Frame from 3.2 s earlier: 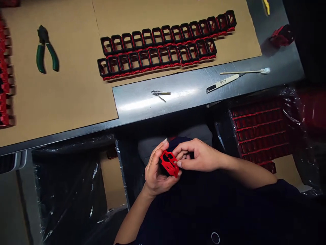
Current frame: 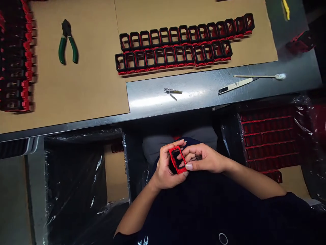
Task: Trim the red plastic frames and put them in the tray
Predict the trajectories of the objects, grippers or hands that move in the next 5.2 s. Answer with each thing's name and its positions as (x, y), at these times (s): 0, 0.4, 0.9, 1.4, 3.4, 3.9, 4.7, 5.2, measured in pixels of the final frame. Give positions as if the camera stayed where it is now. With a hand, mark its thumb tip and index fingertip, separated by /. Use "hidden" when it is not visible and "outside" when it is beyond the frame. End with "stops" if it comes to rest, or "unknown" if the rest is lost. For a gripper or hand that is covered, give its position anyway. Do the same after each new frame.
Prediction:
red and black plastic frame: (249, 22) (249, 22) (249, 22) (249, 22) (249, 22) (256, 26) (189, 143) (187, 148)
red and black plastic frame: (239, 26) (239, 26) (239, 26) (239, 26) (239, 26) (252, 25) (175, 153) (175, 160)
right hand: (185, 170)/(177, 162) (184, 167)/(177, 161) (183, 165)/(177, 159) (185, 161)/(179, 152) (249, 67)/(247, 59) (247, 45)/(245, 38) (195, 139)/(183, 139) (181, 143)/(178, 141)

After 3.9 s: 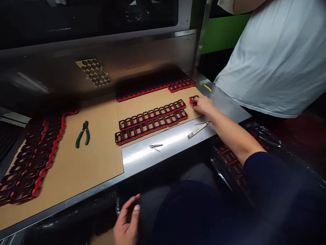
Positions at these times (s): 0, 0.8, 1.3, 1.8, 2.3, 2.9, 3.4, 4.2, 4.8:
red and black plastic frame: (195, 100) (176, 189) (174, 195) (171, 199) (173, 201) (173, 197) (172, 198) (173, 201) (174, 201)
red and black plastic frame: (192, 101) (165, 204) (166, 212) (166, 218) (169, 218) (164, 214) stops
left hand: (139, 205)/(136, 199) (173, 202)/(172, 203) (178, 207)/(174, 202) (177, 210)/(175, 212) (178, 212)/(177, 216) (176, 212)/(176, 198) (180, 211)/(175, 198) (178, 212)/(168, 195) (184, 215)/(164, 187)
right hand: (196, 107)/(195, 103) (182, 183)/(172, 186) (170, 191)/(167, 190) (176, 187)/(171, 187) (179, 208)/(172, 201) (178, 202)/(174, 205) (178, 202)/(173, 205) (176, 207)/(173, 197) (182, 197)/(173, 198)

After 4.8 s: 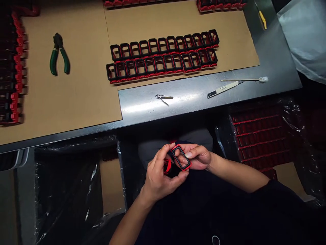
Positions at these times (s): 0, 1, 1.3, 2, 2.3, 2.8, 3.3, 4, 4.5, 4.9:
red and black plastic frame: (180, 158) (178, 155) (173, 160) (170, 161) (166, 161) (174, 156) (177, 159) (180, 162) stops
red and black plastic frame: (169, 167) (165, 161) (168, 173) (161, 169) (157, 170) (165, 164) (168, 166) (169, 169) stops
metal nail clipper: (164, 98) (164, 98) (164, 98) (164, 98) (165, 97) (197, 151) (191, 156) (194, 163) stops
left hand: (185, 169)/(170, 143) (174, 163)/(172, 143) (169, 163)/(178, 148) (176, 177)/(162, 149) (172, 179)/(159, 149) (179, 167)/(170, 142) (181, 167)/(167, 140) (183, 172)/(175, 146) (182, 171)/(175, 146) (181, 170)/(176, 147)
right hand: (187, 155)/(176, 154) (178, 163)/(174, 154) (176, 162)/(170, 154) (166, 106)/(171, 94) (167, 101)/(170, 96) (201, 154)/(194, 149) (197, 155)/(187, 154) (192, 172)/(191, 171) stops

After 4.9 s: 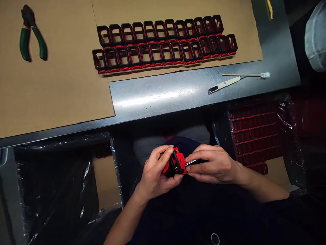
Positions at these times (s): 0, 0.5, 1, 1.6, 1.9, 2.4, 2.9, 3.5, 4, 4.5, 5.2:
red and black plastic frame: (178, 161) (177, 164) (162, 169) (168, 166) (172, 165) (172, 165) (173, 163) (173, 161) (172, 161) (172, 161) (300, 158)
red and black plastic frame: (167, 169) (166, 170) (154, 178) (159, 174) (162, 171) (163, 171) (163, 169) (163, 167) (164, 167) (162, 167) (177, 149)
metal nail clipper: (192, 163) (191, 167) (176, 111) (158, 90) stops
left hand: (180, 169)/(175, 147) (179, 170)/(174, 148) (173, 181)/(152, 157) (176, 176)/(157, 158) (180, 176)/(162, 154) (180, 177)/(164, 148) (181, 174)/(164, 147) (179, 170)/(166, 146) (178, 169)/(166, 146) (177, 168)/(164, 146) (182, 151)/(183, 134)
right hand: (190, 174)/(188, 171) (190, 175)/(187, 174) (175, 117)/(176, 113) (177, 152)/(173, 150) (180, 167)/(168, 160) (177, 170)/(168, 161) (178, 166)/(167, 158) (177, 164)/(169, 157) (176, 164)/(169, 156) (176, 165)/(169, 157) (279, 154)/(286, 151)

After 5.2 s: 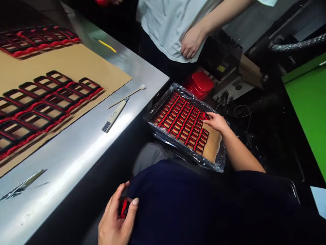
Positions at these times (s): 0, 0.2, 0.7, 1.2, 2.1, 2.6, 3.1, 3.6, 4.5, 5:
red and black plastic frame: (206, 117) (207, 126) (206, 130) (204, 134) stops
red and black plastic frame: (125, 208) (125, 206) (123, 207) (107, 215) (99, 227) (98, 229) (112, 220) (110, 219) (106, 237) (106, 240)
left hand: (133, 201)/(122, 183) (134, 198)/(125, 182) (111, 196)/(117, 190) (117, 231)/(114, 219) (121, 222)/(79, 228) (117, 223)/(73, 231) (130, 211)/(107, 205) (128, 216)/(102, 203) (137, 238)/(94, 219) (136, 243)/(82, 234)
right hand: (200, 121)/(202, 115) (205, 125)/(207, 124) (189, 128)/(186, 126) (96, 215)/(93, 212) (104, 229)/(101, 227) (102, 238)/(100, 224) (93, 242)/(116, 218) (95, 201)/(119, 210) (97, 220)/(117, 230) outside/(116, 234)

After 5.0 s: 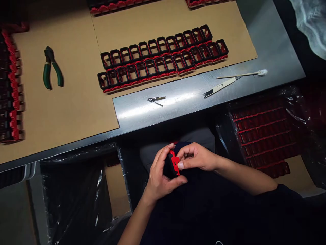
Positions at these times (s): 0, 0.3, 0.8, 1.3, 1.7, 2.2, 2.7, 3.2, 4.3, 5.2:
red and black plastic frame: (174, 163) (175, 155) (177, 159) (177, 159) (178, 162) (178, 161) (180, 163) (180, 162) (165, 167) (160, 167)
metal nail clipper: (156, 100) (156, 100) (156, 100) (156, 100) (156, 100) (156, 100) (156, 100) (156, 100) (158, 100) (176, 170)
left hand: (187, 183)/(168, 146) (165, 160)/(166, 150) (177, 167)/(175, 150) (187, 172)/(173, 145) (185, 169)/(174, 146) (187, 170)/(173, 147) (185, 169)/(162, 147) (187, 171)/(159, 146) (173, 178)/(155, 153) (165, 185)/(158, 149)
right hand: (178, 168)/(176, 164) (178, 163)/(177, 161) (181, 164)/(177, 165) (181, 162)/(176, 161) (185, 154)/(178, 155) (183, 161)/(179, 158) (180, 153)/(182, 162) (184, 163)/(174, 157) (159, 106)/(160, 95) (183, 172)/(177, 165)

